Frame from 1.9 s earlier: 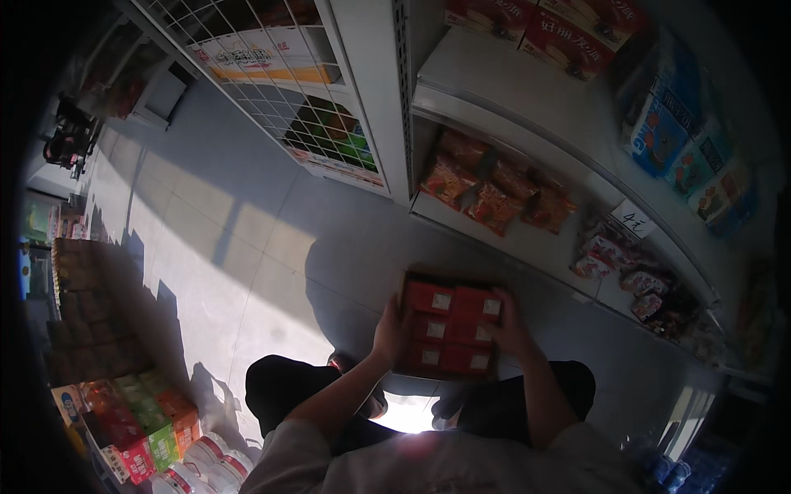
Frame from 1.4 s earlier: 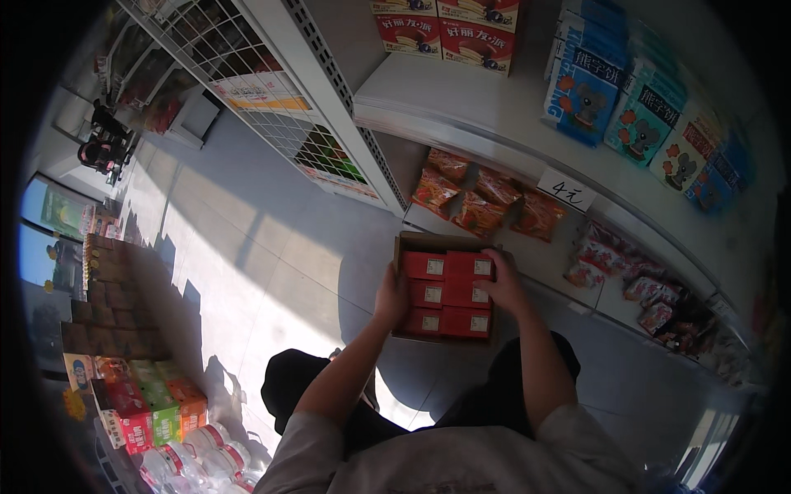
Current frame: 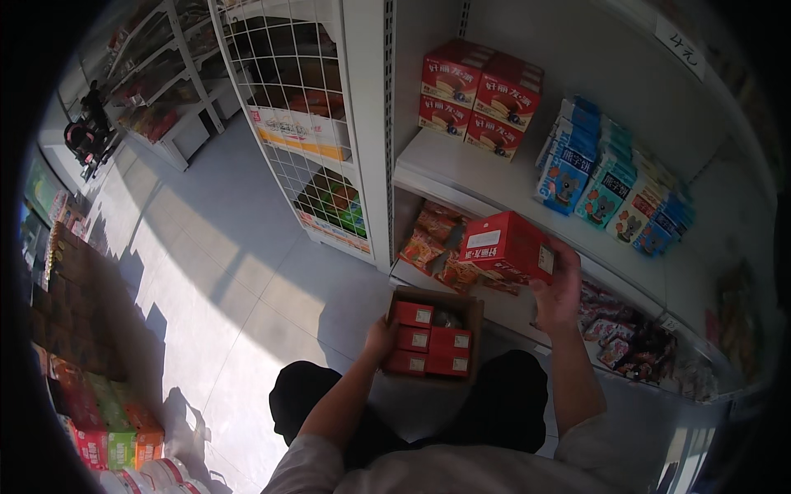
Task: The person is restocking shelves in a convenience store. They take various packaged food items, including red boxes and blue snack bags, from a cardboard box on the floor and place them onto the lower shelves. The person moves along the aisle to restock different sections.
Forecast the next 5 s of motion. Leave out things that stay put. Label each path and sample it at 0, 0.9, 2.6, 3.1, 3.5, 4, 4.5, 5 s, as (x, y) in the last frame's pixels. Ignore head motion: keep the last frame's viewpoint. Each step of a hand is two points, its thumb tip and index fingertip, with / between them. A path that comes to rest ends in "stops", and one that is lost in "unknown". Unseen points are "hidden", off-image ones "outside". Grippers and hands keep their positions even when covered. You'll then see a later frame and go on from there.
red Choco Pie box: (504, 248) (436, 123) (434, 130) stops
red Choco Pie box: (414, 314) (414, 314) (458, 282) (506, 158) (487, 147) stops
red Choco Pie box: (450, 341) (450, 341) (450, 341) (450, 341) (450, 341) (450, 341) (450, 341) (459, 320)
left hand: (398, 320)/(393, 313) (406, 317)/(395, 307) (407, 306)/(397, 306) (410, 315)/(397, 307) (408, 313)/(396, 305) (405, 302)/(395, 305) stops
right hand: (526, 280)/(547, 240) (450, 123)/(458, 117) (466, 305)/(483, 284) (526, 166)/(537, 157) (513, 141)/(520, 138) (475, 234)/(474, 211) (459, 354)/(453, 326) (468, 333)/(469, 305)

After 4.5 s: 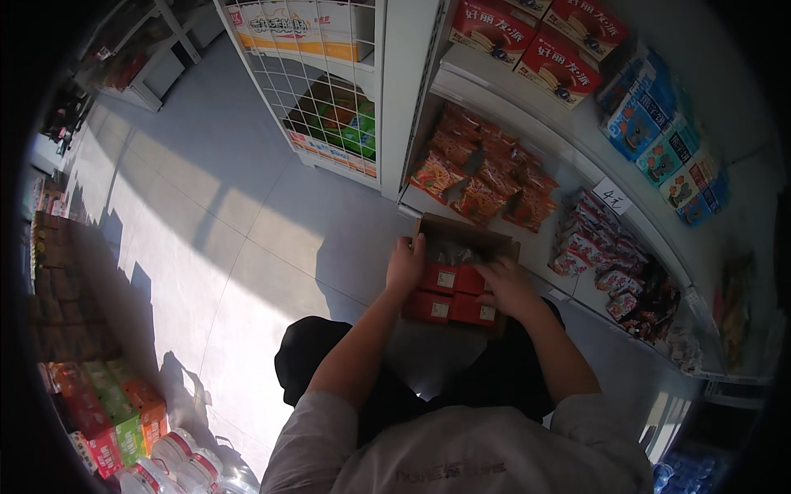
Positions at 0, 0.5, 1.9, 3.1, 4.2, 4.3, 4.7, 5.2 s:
red Choco Pie box: (471, 280) (491, 261) outside stops
red Choco Pie box: (438, 278) (438, 278) (438, 278) (458, 257) (587, 31) (581, 26) (578, 26) (585, 27)
right hand: (481, 296)/(476, 264) (501, 278)/(505, 245) outside (462, 275)/(472, 249) (615, 33)/(613, 24) (610, 30)/(608, 21) (608, 27)/(606, 19) (488, 228)/(493, 194)

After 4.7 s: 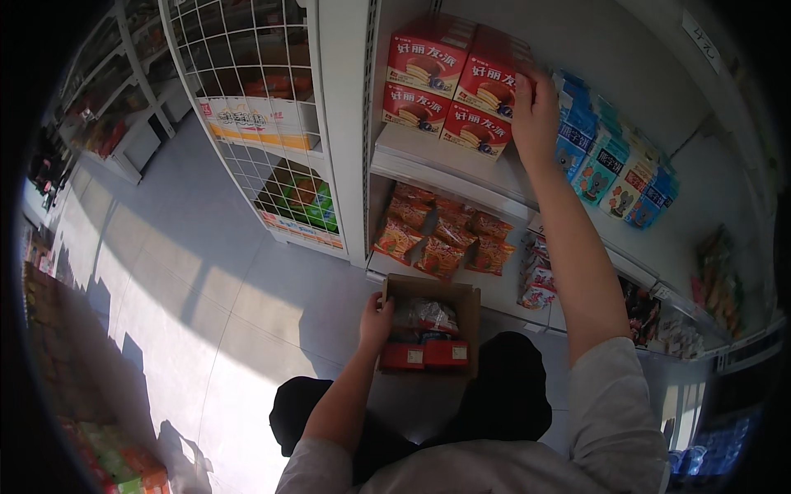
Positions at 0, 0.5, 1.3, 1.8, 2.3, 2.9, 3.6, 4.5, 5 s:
red Choco Pie box: (446, 353) (446, 353) (449, 357) (458, 339) (511, 150) (435, 130) (396, 122) (406, 122) (406, 122)
red Choco Pie box: (402, 357) (402, 357) (402, 357) (402, 357) (402, 357) (402, 357) (402, 357) (398, 344) (494, 261)
right hand: (518, 76)/(518, 67) (440, 284)/(439, 253) (463, 361)/(452, 332) (471, 357)/(466, 321) (533, 162)/(539, 136) (456, 130)/(456, 117) (421, 141)/(422, 115) (414, 364)/(400, 341) (507, 291)/(524, 259)

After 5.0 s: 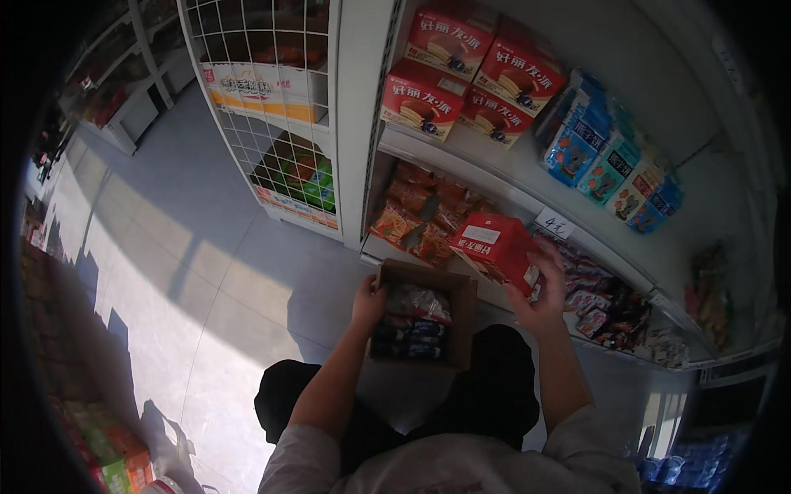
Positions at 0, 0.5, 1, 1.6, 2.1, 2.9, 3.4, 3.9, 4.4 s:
open cardboard box: (423, 315) (422, 316) (422, 316) (420, 315) (418, 317) (425, 323) (418, 315) (411, 328) (420, 326)
red Choco Pie box: (498, 252) (536, 151) (485, 131) stops
white and red snack bag: (421, 303) (421, 303) (421, 303) (421, 303) (404, 299) (496, 303) (566, 323) (553, 296) (560, 295)
left hand: (384, 287)/(376, 275) (382, 288)/(376, 275) (385, 289)/(377, 274) (382, 287)/(374, 273) (382, 288)/(373, 274) (397, 289)/(394, 279) (401, 272)/(393, 263) (383, 297)/(381, 292) (395, 293)/(397, 289)
right hand: (509, 283)/(529, 253) (556, 156)/(556, 133) (509, 133)/(508, 115) (428, 301)/(432, 291) (415, 307)/(415, 300) (525, 288)/(522, 288) (576, 314)/(573, 313) (556, 289)/(554, 284) (563, 292)/(570, 279)

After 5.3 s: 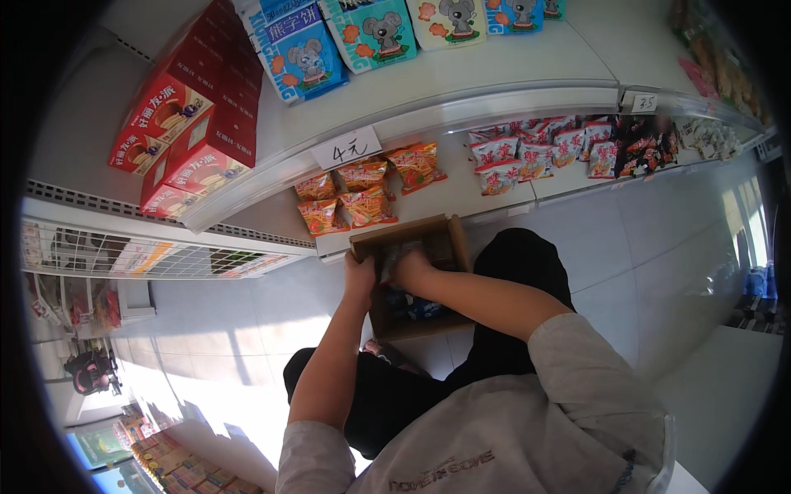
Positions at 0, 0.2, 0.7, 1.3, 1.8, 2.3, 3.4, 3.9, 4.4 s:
white and red snack bag: (398, 261) (399, 258) (496, 226) (534, 180) stops
blue cookie pack: (428, 285) (428, 285) (428, 285) (428, 285) (428, 285) hidden (627, 8) outside outside
right hand: (400, 281)/(403, 275) (401, 284)/(400, 281) (532, 199)/(531, 194) (552, 170)/(545, 164) (526, 177)/(520, 169) (432, 284)/(419, 273) (611, 21)/(629, 8) (574, 1)/outside outside

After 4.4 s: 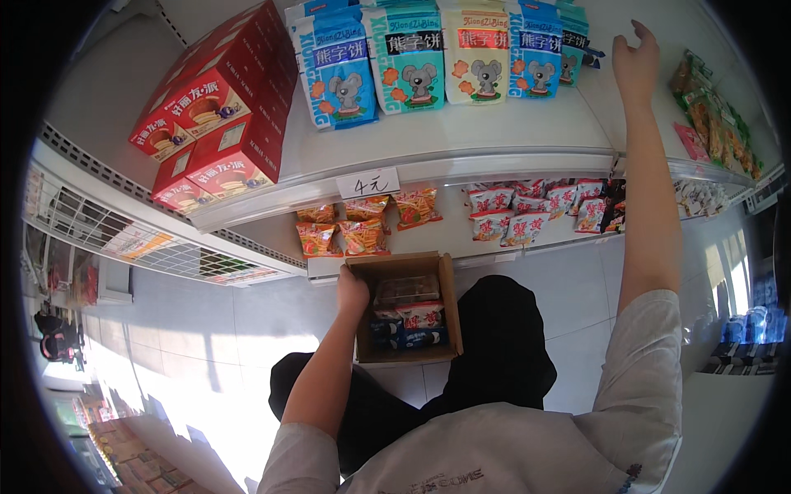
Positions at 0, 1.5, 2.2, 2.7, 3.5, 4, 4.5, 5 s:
open cardboard box: (403, 309) (418, 316) (406, 319) (408, 318) (411, 318) (415, 314) (414, 315) (401, 309)
white and red snack bag: (420, 316) (493, 247) (566, 222) stops
blue cookie pack: (386, 330) (386, 330) (386, 330) (386, 330) (386, 330) (396, 323) (409, 314) (612, 75)
left hand: (356, 275)/(350, 269) (375, 282)/(364, 265) (363, 291)/(352, 271) (360, 288)/(351, 271) (363, 286)/(353, 272) (366, 283)/(358, 272) (370, 285)/(359, 269) (363, 281)/(353, 269)
right hand: (622, 38)/(636, 26) (522, 234)/(518, 229) (578, 209)/(573, 205) (568, 235)/(573, 226) (542, 221)/(543, 204) (401, 337)/(394, 324) (438, 326)/(430, 305) (625, 93)/(627, 71)

